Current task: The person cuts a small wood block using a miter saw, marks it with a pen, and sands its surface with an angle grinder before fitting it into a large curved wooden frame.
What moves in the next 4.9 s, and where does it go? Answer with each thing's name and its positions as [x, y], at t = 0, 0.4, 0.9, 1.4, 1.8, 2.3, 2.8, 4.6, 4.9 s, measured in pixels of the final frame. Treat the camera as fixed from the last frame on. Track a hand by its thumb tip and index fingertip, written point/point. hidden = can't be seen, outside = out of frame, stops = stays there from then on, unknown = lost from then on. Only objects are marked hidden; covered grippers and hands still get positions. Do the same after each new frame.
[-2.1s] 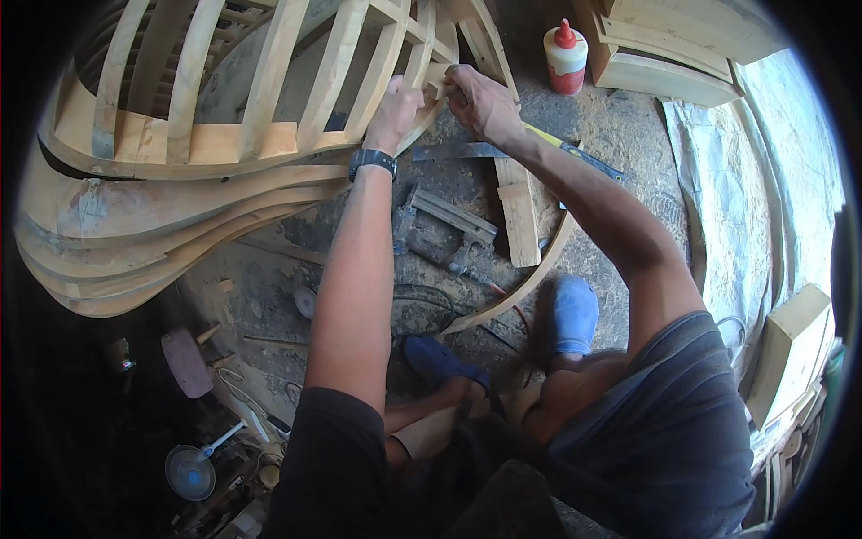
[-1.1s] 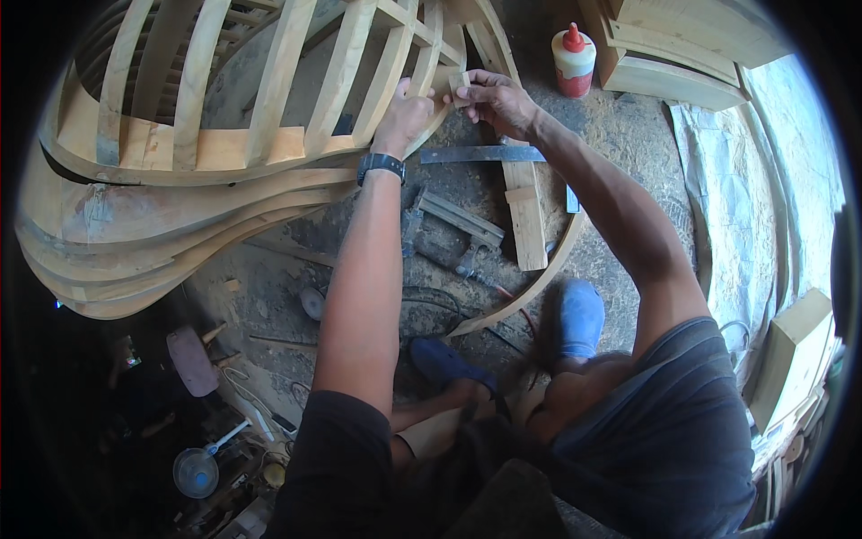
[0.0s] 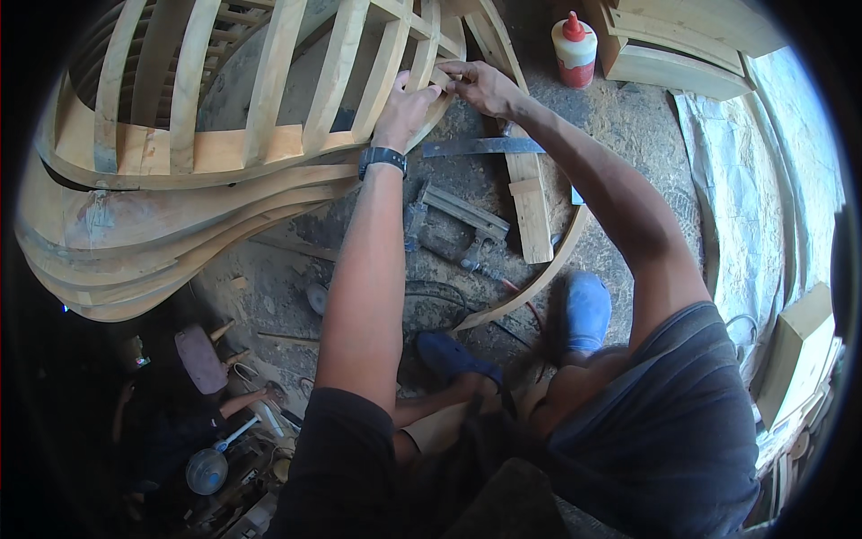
short wooden block: [442, 80] [443, 79] [439, 82] hidden hidden hidden hidden [412, 114] [392, 129]
slightly longer wooden block: [524, 187] [524, 187] [524, 187] [524, 187] [524, 187] [507, 196] [444, 176] [401, 133] [377, 133]
left hand: [440, 86]/[426, 78] [446, 84]/[423, 80] [439, 79]/[424, 83] [445, 78]/[429, 79] [525, 182]/[503, 148] [522, 199]/[509, 189] [450, 184]/[426, 161] [407, 141]/[383, 114] [398, 145]/[370, 120]
right hand: [446, 86]/[430, 69] [441, 91]/[426, 76] [434, 87]/[424, 73] [440, 92]/[433, 79] [431, 90]/[428, 81] [433, 82]/[423, 78] [430, 77]/[418, 77] [415, 108]/[403, 109] [401, 126]/[395, 126]

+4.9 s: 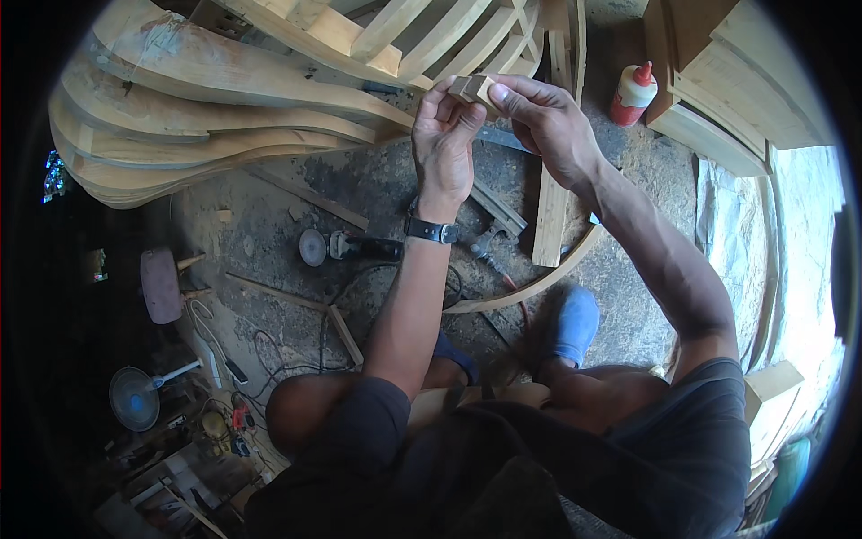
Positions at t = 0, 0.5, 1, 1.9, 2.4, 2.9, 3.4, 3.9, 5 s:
short wooden block: [480, 90] [479, 96] [477, 100] [464, 69] [456, 62] [454, 66] [469, 62] [427, 61] [327, 133]
slightly longer wooden block: [461, 89] [459, 89] [458, 91] [449, 86] [437, 73] [434, 73] [432, 53] [371, 53] [319, 148]
left hand: [477, 107]/[454, 77] [470, 111]/[450, 80] [461, 109]/[453, 81] [414, 76]/[447, 38] [420, 83]/[429, 29] [428, 94]/[424, 30] [448, 80]/[449, 36] [381, 83]/[391, 22] [305, 130]/[316, 111]
right hand: [493, 89]/[479, 90] [487, 95]/[474, 89] [489, 98]/[474, 86] [512, 55]/[481, 54] [451, 116]/[466, 53] [452, 115]/[453, 61] [489, 79]/[449, 81] [449, 89]/[393, 85] [378, 197]/[378, 129]

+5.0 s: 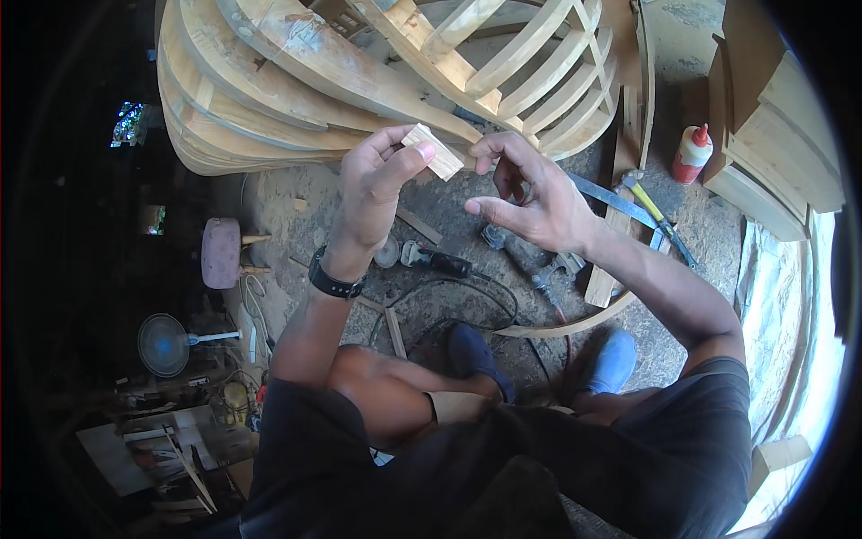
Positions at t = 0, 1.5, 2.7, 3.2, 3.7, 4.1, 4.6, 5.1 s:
short wooden block: [436, 151] [368, 176] [377, 180] [373, 180] [370, 166] [370, 165] [379, 163] [382, 157]
slightly longer wooden block: [431, 162] [367, 197] [376, 194] [372, 195] [374, 180] [372, 177] [381, 177] [384, 172]
black pen: hidden hidden hidden hidden [576, 95] [434, 179] [445, 185] [537, 168]
left hand: [422, 145]/[427, 131] [352, 177]/[363, 175] [362, 179]/[370, 172] [357, 179]/[367, 172] [346, 168]/[369, 150] [347, 163]/[371, 152] [356, 162]/[378, 150] [357, 159]/[378, 142]

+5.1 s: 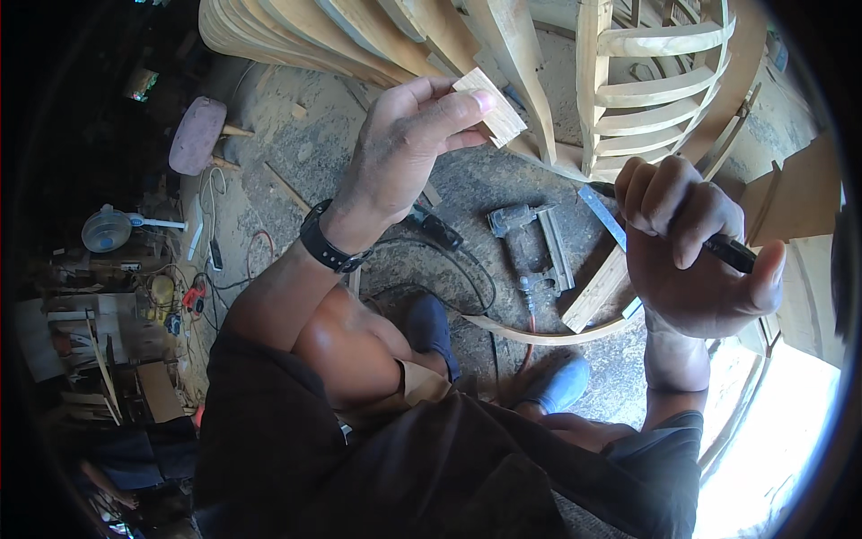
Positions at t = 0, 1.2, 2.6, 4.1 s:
short wooden block: [493, 106] [491, 99] [495, 106] [577, 117]
slightly longer wooden block: [486, 123] [484, 115] [489, 122] [520, 126]
black pen: [694, 236] [590, 192] [660, 213] [624, 186]
left hand: [477, 95]/[487, 88] [475, 91]/[484, 86] [486, 97]/[484, 91] [502, 124]/[503, 93]
right hand: [808, 296]/[687, 264] [571, 195]/[583, 167] [607, 186]/[607, 171] [582, 158]/[596, 117]

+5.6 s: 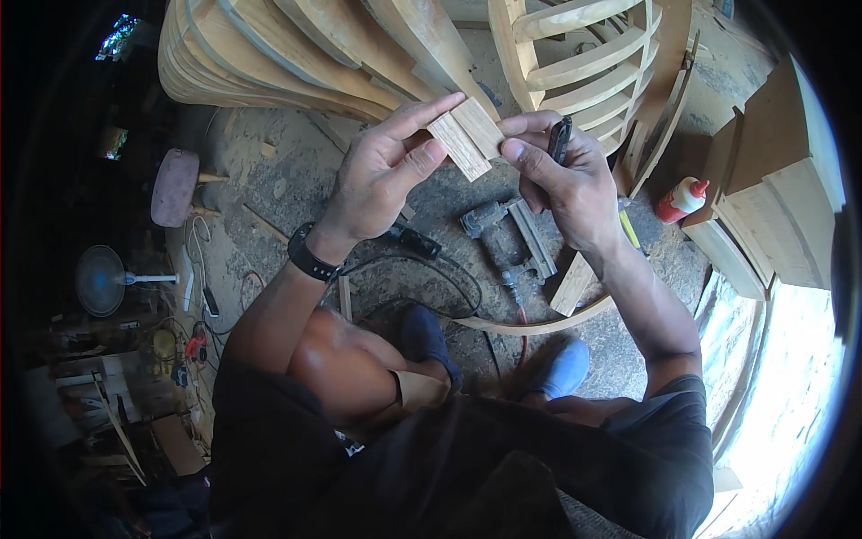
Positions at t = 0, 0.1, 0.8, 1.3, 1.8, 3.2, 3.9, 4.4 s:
short wooden block: [480, 128] [479, 128] [487, 122] [509, 129] hidden [446, 292] stops
slightly longer wooden block: [459, 146] [459, 145] [459, 142] [461, 145] [465, 136] [344, 209] [307, 208] [287, 184]
black pen: [558, 146] [560, 145] [564, 141] [560, 154] [476, 287] hidden hidden hidden
angle grinder with sanding disc: [411, 240] [411, 240] [411, 240] [411, 240] [411, 240] [365, 234] [319, 225] [344, 238]
left hand: [444, 142]/[457, 96] [444, 144]/[456, 98] [444, 138]/[455, 95] [447, 141]/[460, 101] [442, 132]/[453, 97] [330, 219]/[334, 207] [296, 217]/[305, 207] [282, 189]/[288, 171]
right hand: [507, 145]/[499, 133] [508, 143]/[499, 133] [520, 138]/[508, 127] [536, 142]/[519, 121] [469, 297]/[481, 292] [434, 258]/[437, 233] [398, 258]/[406, 248] [421, 228]/[424, 207]

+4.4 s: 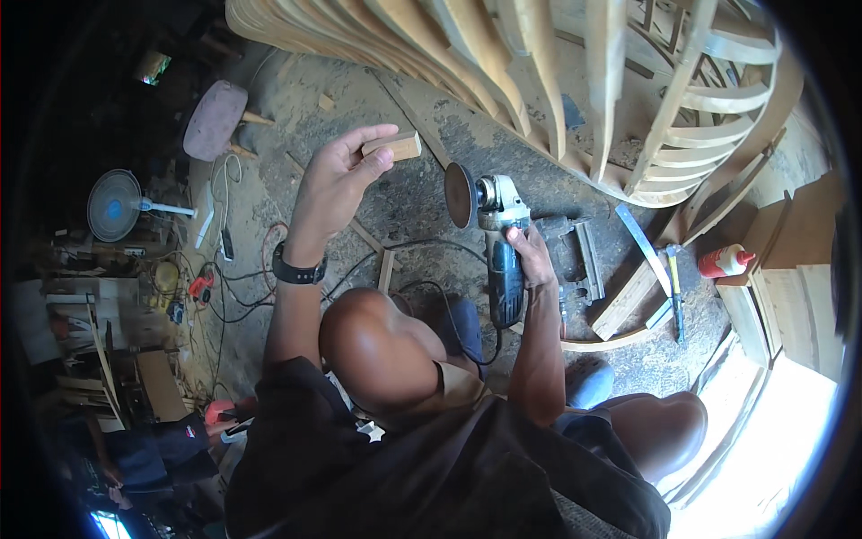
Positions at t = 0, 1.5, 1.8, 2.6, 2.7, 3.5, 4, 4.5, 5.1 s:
slightly longer wooden block: [392, 147] [510, 182] [508, 180] [514, 185] stops
angle grinder with sanding disc: [501, 236] [657, 267] [655, 267] [652, 270] [648, 270] [639, 268] [644, 268] stops
left hand: [388, 151]/[393, 133] [512, 183]/[512, 169] [506, 181]/[504, 163] [512, 184]/[511, 171] [513, 186]/[512, 173] [516, 187]/[514, 173] [517, 187]/[516, 175] [517, 191]/[517, 178] [519, 184]/[517, 171]
right hand: [508, 228]/[504, 205] [579, 239]/[543, 233] [579, 242]/[544, 235] [574, 241]/[541, 238] [573, 241]/[545, 237] [574, 241]/[555, 234] [578, 244]/[553, 235] [578, 244]/[557, 234] [584, 243]/[550, 235]

